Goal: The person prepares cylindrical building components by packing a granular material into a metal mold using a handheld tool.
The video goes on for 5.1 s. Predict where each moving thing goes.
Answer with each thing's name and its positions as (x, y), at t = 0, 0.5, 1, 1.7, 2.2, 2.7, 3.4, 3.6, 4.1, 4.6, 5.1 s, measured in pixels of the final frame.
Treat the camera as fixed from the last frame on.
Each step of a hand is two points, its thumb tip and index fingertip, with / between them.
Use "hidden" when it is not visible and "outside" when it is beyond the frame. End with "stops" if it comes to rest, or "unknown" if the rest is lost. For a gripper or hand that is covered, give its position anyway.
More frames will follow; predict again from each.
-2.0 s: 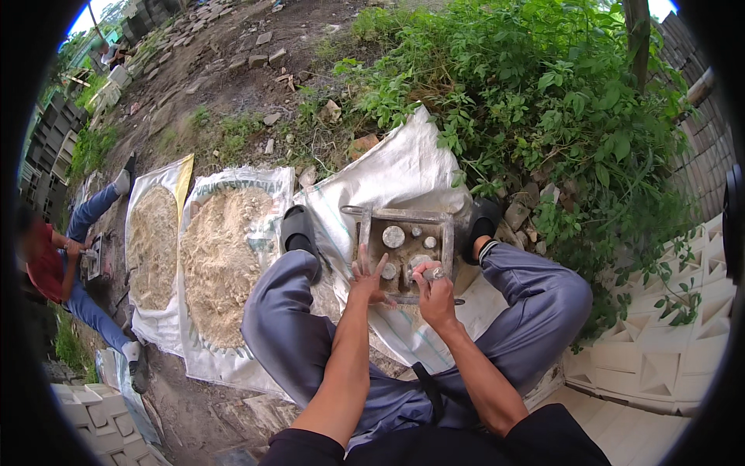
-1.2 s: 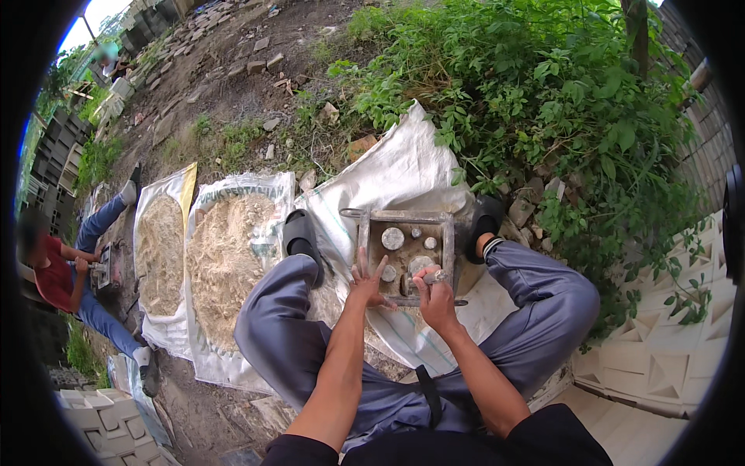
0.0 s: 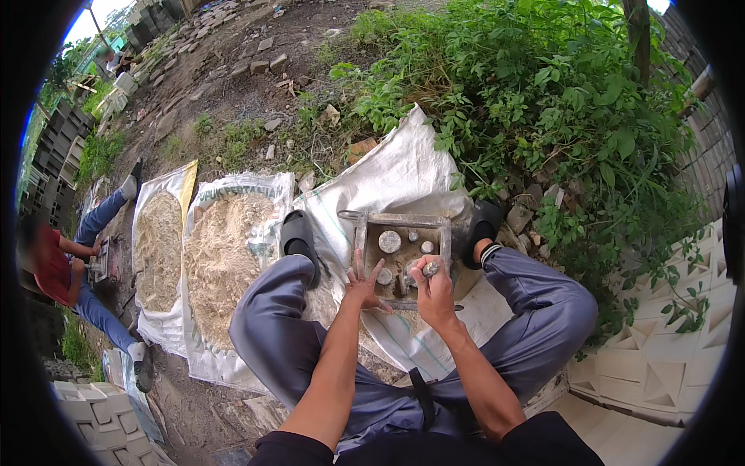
metal tamping rod: (421, 275) (432, 289) (424, 278) (435, 282) (422, 284) (433, 271) (452, 269) (426, 266) (427, 267) (424, 272) (430, 275)
left hand: (389, 317)/(383, 263) (391, 313)/(385, 259) (388, 315)/(381, 260) (388, 314)/(379, 262) (389, 312)/(371, 268) (389, 311)/(370, 279) (363, 272)/(363, 264) (363, 281)/(364, 273) (373, 297)/(370, 297) (382, 302)/(375, 298) (379, 284)/(374, 280)
right hand: (414, 271)/(420, 268) (419, 283)/(426, 279) (415, 273)/(420, 272) (423, 276)/(429, 274) (418, 278)/(426, 277) (427, 264)/(432, 263) (446, 260)/(452, 257) (414, 263)/(423, 258) (424, 257)/(428, 260) (420, 266)/(425, 265) (421, 267)/(428, 266)

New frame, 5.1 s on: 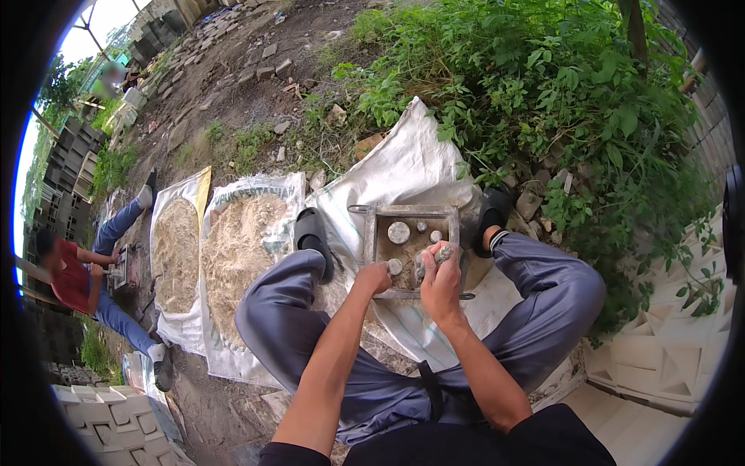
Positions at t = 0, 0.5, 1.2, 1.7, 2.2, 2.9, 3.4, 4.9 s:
left hand: (389, 276)/(384, 273) (372, 283)/(372, 248) (371, 294)/(379, 243) (368, 289)/(374, 243) (377, 265)/(385, 243) (366, 294)/(377, 273) (368, 294)/(376, 275) (365, 291)/(381, 266)

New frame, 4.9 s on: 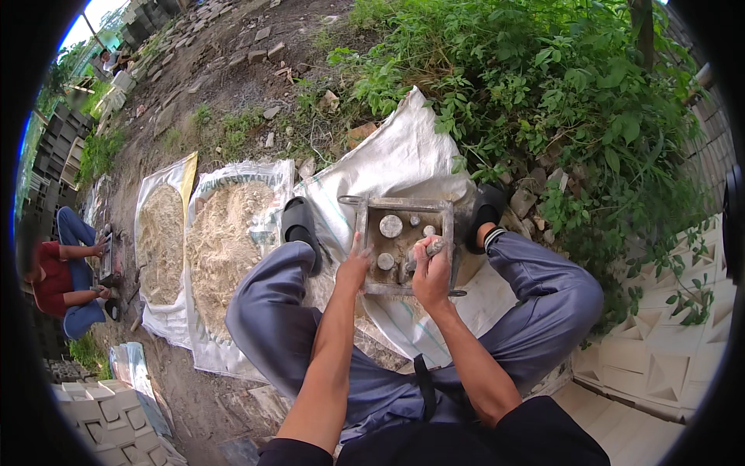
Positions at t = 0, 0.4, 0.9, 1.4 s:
metal tamping rod: (423, 256) (481, 243) (458, 270) hidden
left hand: (355, 285)/(372, 259) (363, 242)/(355, 229) (364, 228)/(344, 232) (362, 235)/(356, 243)
right hand: (420, 247)/(424, 247) (483, 193)/(494, 193) (462, 243)/(467, 244) (432, 220)/(435, 218)

